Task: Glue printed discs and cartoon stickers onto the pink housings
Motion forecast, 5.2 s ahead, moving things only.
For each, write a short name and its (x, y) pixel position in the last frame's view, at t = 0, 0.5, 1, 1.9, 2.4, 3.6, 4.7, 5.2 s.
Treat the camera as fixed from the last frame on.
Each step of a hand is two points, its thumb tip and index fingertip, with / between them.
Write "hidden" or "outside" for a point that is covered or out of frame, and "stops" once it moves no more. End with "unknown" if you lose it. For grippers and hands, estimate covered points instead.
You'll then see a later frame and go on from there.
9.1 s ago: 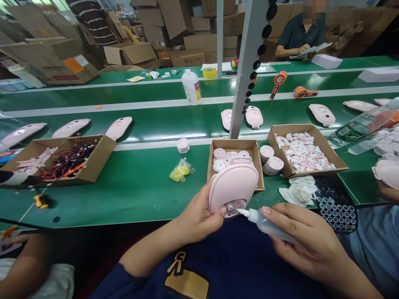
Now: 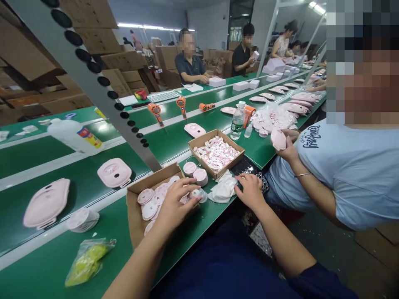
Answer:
small translucent glue bottle: (199, 196) (218, 222) (213, 223) (196, 234) (157, 267) (153, 262) (137, 261) (139, 254)
small white tissue piece: hidden (222, 182) (220, 191) (215, 230) (212, 240) (215, 217) (207, 198) hidden
left hand: (199, 195)/(200, 189) (223, 214)/(221, 211) (223, 214)/(223, 210) (206, 237)/(204, 226) (171, 267)/(173, 258) (170, 257)/(165, 250) (151, 252)/(150, 247) (149, 249)/(148, 241)
right hand: (237, 185)/(235, 178) (229, 180)/(225, 177) (232, 191)/(228, 188) (216, 228)/(220, 235) (218, 233)/(220, 246) (215, 218)/(221, 226) (210, 198)/(210, 198) (212, 202)/(204, 190)

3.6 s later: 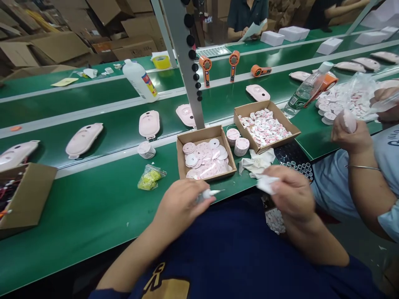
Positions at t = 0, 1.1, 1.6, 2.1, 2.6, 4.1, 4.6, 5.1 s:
pink oval housing: (149, 125) (149, 125) (149, 125) (149, 125) (149, 125) hidden (173, 117) (157, 173)
small translucent glue bottle: (201, 197) (188, 191) (187, 187) (191, 193) (197, 201) (260, 179) (251, 171) hidden
small white tissue piece: (267, 184) (241, 167) hidden hidden hidden hidden hidden hidden
left hand: (214, 199)/(211, 193) (198, 190)/(197, 186) (195, 187)/(192, 181) unknown
right hand: (268, 185)/(271, 194) (245, 168)/(244, 168) (258, 171)/(251, 157) (321, 289)/(304, 239) (277, 232)/(263, 205) (259, 181)/(261, 174) (248, 176)/(253, 164) unknown

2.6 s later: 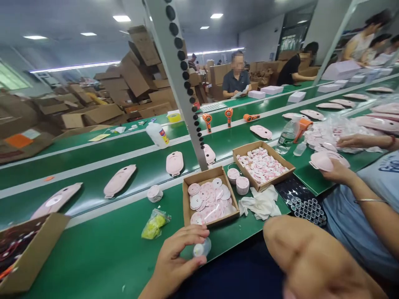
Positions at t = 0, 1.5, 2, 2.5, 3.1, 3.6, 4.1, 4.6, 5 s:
pink oval housing: (175, 164) hidden (182, 159) (163, 215) (193, 235) (158, 244) (154, 250) (163, 247) (178, 242)
small translucent glue bottle: (201, 248) (266, 220) (257, 210) hidden hidden hidden hidden hidden hidden
right hand: (273, 278)/(258, 247) (266, 223)/(266, 213) (254, 217)/(257, 202) unknown

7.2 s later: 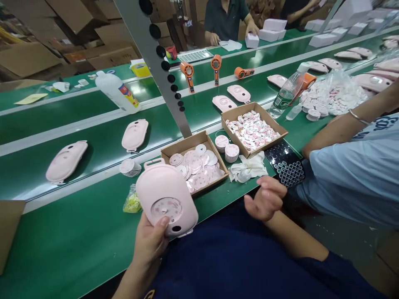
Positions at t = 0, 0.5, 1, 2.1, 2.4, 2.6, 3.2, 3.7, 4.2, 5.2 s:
pink oval housing: (166, 200) (191, 200) (198, 204) (200, 205) (201, 204) (197, 200) (155, 201) (174, 198) (191, 200) (194, 207)
small translucent glue bottle: hidden (248, 204) (227, 229) (233, 229) (231, 230) (235, 225) (235, 184) (232, 179) stops
pink printed disc: (166, 210) (192, 214) (196, 226) (196, 229) (197, 229) (196, 219) (158, 213) (174, 203) (193, 197) (196, 212)
white cartoon sticker: hidden hidden hidden hidden hidden hidden hidden hidden (222, 186) (194, 212)
left hand: (170, 210)/(162, 203) (189, 220)/(182, 202) (189, 233)/(188, 204) (189, 234)/(186, 209) (189, 234)/(187, 209) (187, 227)/(183, 206) (159, 212)/(147, 206) (174, 204)/(166, 196) (187, 210)/(189, 189) (193, 229)/(194, 197)
right hand: (242, 194)/(260, 184) (247, 209)/(244, 190) (237, 227)/(214, 218) (242, 228)/(223, 218) (239, 232)/(219, 220) (240, 226)/(224, 209) (235, 188)/(233, 177) (252, 131)/(251, 135) (222, 173)/(216, 173) (209, 211)/(202, 180)

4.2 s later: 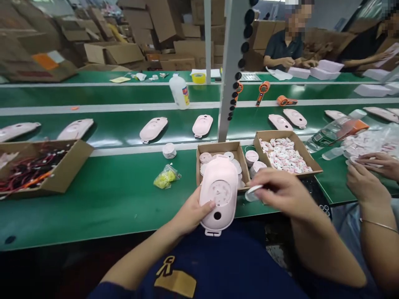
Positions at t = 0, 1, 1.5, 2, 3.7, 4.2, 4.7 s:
pink oval housing: (218, 194) (224, 199) (223, 198) (222, 198) (210, 124) stops
pink oval housing: (153, 129) (153, 129) (153, 129) (153, 129) (153, 129) (179, 154) (212, 186)
pink printed disc: (220, 193) (224, 205) (224, 206) (222, 212) hidden hidden hidden
white cartoon sticker: (253, 193) (224, 205) (224, 205) (222, 211) hidden hidden hidden
left hand: (216, 200)/(215, 185) (220, 217)/(221, 193) (219, 219)/(217, 192) (219, 222)/(215, 191) unknown
right hand: (257, 181)/(250, 179) (234, 209)/(240, 180) (232, 206)/(238, 173) (230, 210)/(239, 177) unknown

